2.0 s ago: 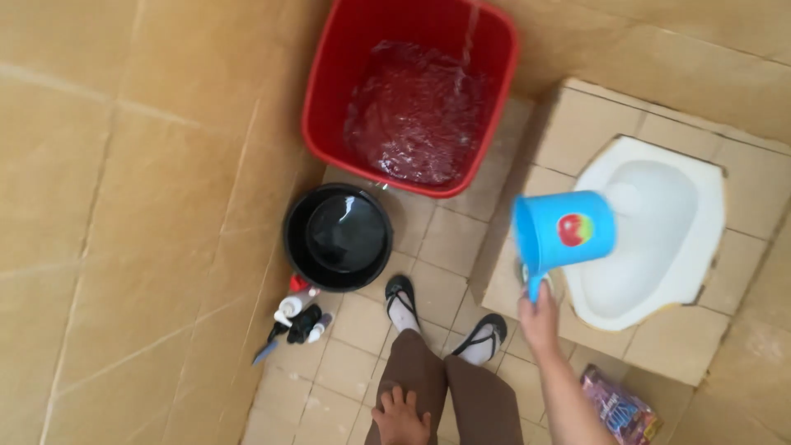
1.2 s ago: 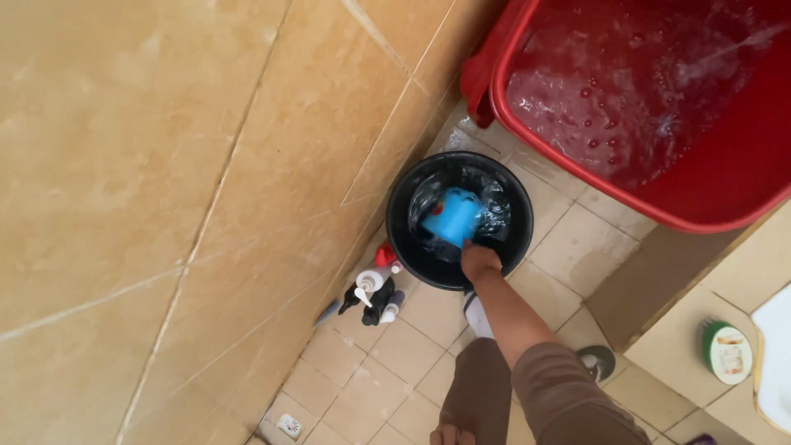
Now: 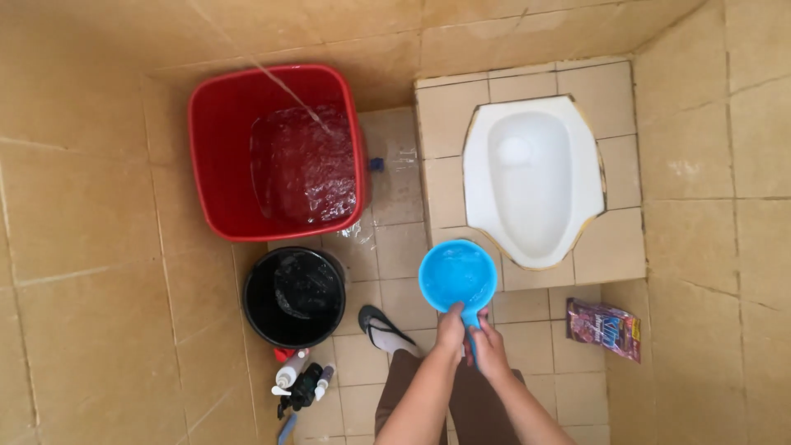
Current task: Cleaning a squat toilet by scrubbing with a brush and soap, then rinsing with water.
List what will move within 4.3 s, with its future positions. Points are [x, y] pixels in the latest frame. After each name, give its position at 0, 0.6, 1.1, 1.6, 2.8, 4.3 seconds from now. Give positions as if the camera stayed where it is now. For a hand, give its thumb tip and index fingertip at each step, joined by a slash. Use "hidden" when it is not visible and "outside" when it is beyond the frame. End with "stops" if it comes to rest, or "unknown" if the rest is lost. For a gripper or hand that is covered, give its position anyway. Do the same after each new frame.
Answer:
light blue water dipper with apple sticker: [457, 277] [494, 259] [478, 263] [474, 272] [535, 274] [597, 237]
left hand: [458, 302]/[480, 306] [482, 286]/[490, 294] [479, 284]/[490, 295] [468, 295]/[475, 309] [521, 296]/[517, 308] [583, 260]/[588, 274]
right hand: [471, 325]/[462, 323] [500, 246]/[492, 246] [505, 225]/[496, 220] [501, 255]/[497, 250] [547, 280]/[540, 269] [625, 268]/[625, 268]

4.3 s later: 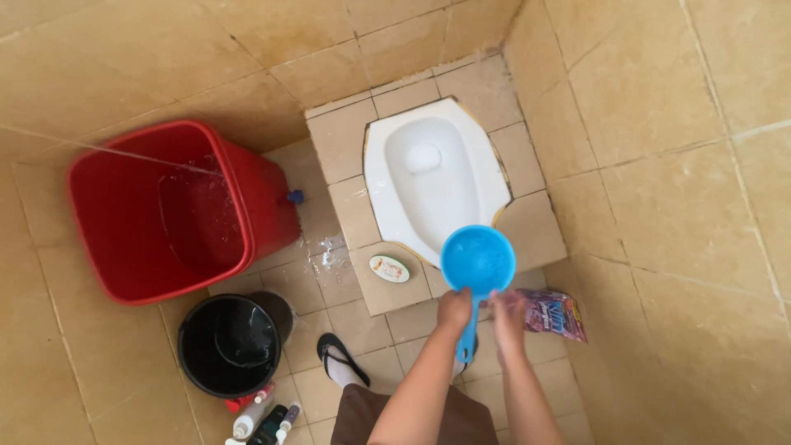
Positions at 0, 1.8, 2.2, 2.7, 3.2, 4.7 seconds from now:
light blue water dipper with apple sticker: [477, 262] [472, 181] [419, 125] [441, 226] [479, 262] [478, 281]
green oval soap tub: [389, 268] [389, 268] [389, 268] [389, 268] [406, 263] [378, 273]
left hand: [466, 288]/[478, 299] outside/[359, 441] outside/[350, 441] outside/[356, 442] [412, 273]/[426, 253] [411, 321]/[405, 286]
right hand: [497, 292]/[504, 289] [465, 214]/[468, 211] [415, 166]/[421, 160] [448, 267]/[458, 256] [477, 317]/[486, 311] [475, 346]/[478, 338]

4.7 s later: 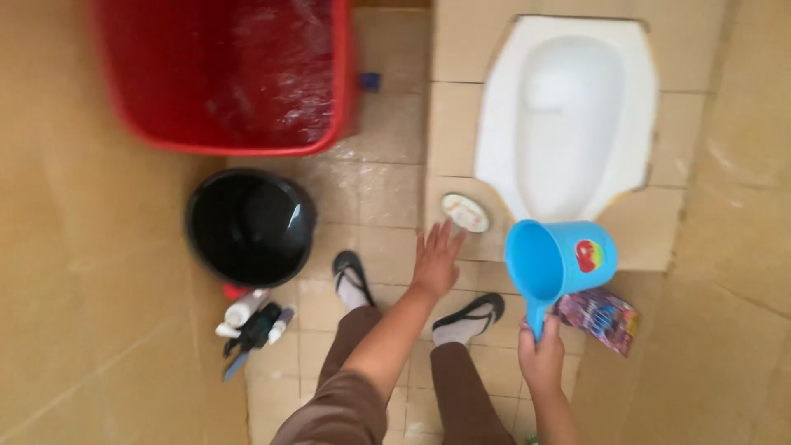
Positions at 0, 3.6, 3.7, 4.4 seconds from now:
light blue water dipper with apple sticker: [559, 260] [626, 214] [599, 257] [653, 134]
right hand: [527, 327]/[533, 319] [592, 258]/[594, 251] [565, 293]/[570, 286] [569, 223]/[593, 203]

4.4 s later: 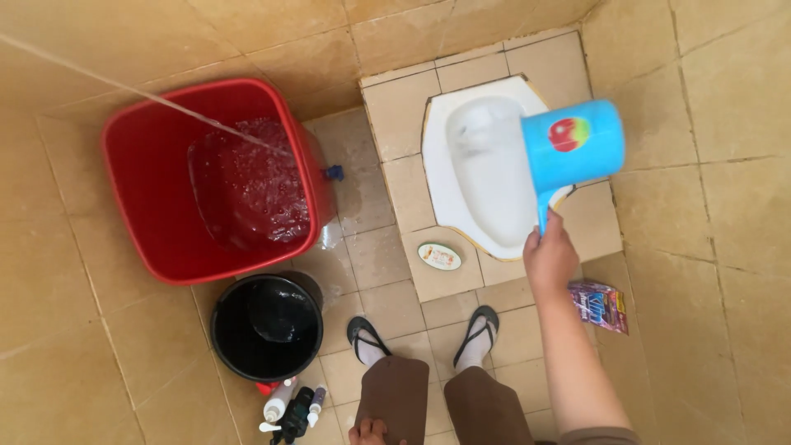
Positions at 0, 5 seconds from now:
light blue water dipper with apple sticker: [571, 146] [283, 286]
right hand: [536, 232]/[548, 210] [324, 382]/[306, 352]

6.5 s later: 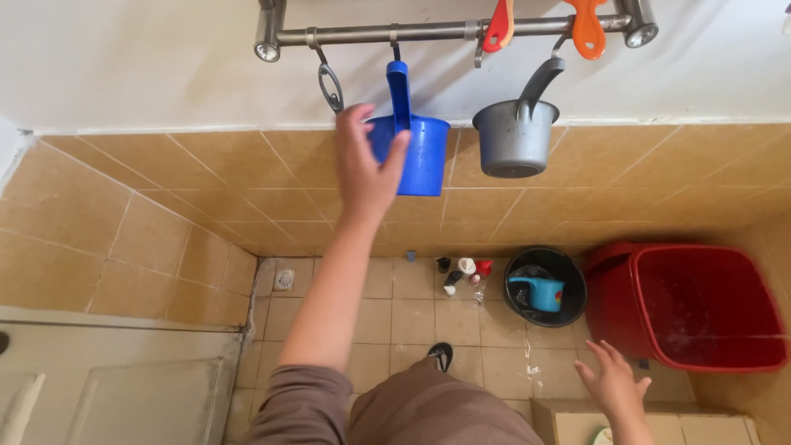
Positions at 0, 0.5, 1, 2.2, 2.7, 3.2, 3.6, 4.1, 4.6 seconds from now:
dark blue water dipper: [412, 153] [423, 174] [449, 247] [696, 327] [657, 309] [705, 298] [697, 288] [686, 271] [649, 289]
left hand: [402, 128]/[366, 103] [425, 92]/[400, 82] [493, 208]/[475, 187] unknown
right hand: [575, 364]/[591, 341] [559, 364]/[568, 341] [536, 350]/[539, 337] [688, 339]/[694, 342] [662, 324]/[660, 325] [702, 318]/[696, 313] [690, 309]/[690, 306] [681, 293]/[685, 289] [652, 313]/[662, 308]

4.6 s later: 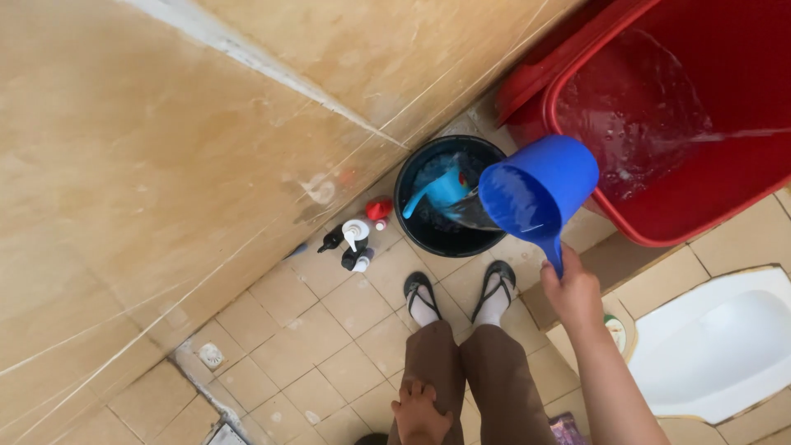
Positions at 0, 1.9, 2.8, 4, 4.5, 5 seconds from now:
dark blue water dipper: [538, 188] [635, 126] [651, 171] [706, 90] [577, 127] [632, 125]
left hand: [447, 417]/[431, 399] [427, 401]/[424, 401] [451, 429]/[439, 416] [444, 418]/[431, 407] unknown
right hand: [547, 263]/[558, 241] [641, 202]/[634, 193] [638, 262]/[651, 243] [646, 185]/[669, 166] [589, 161]/[595, 150] [647, 196]/[639, 189]

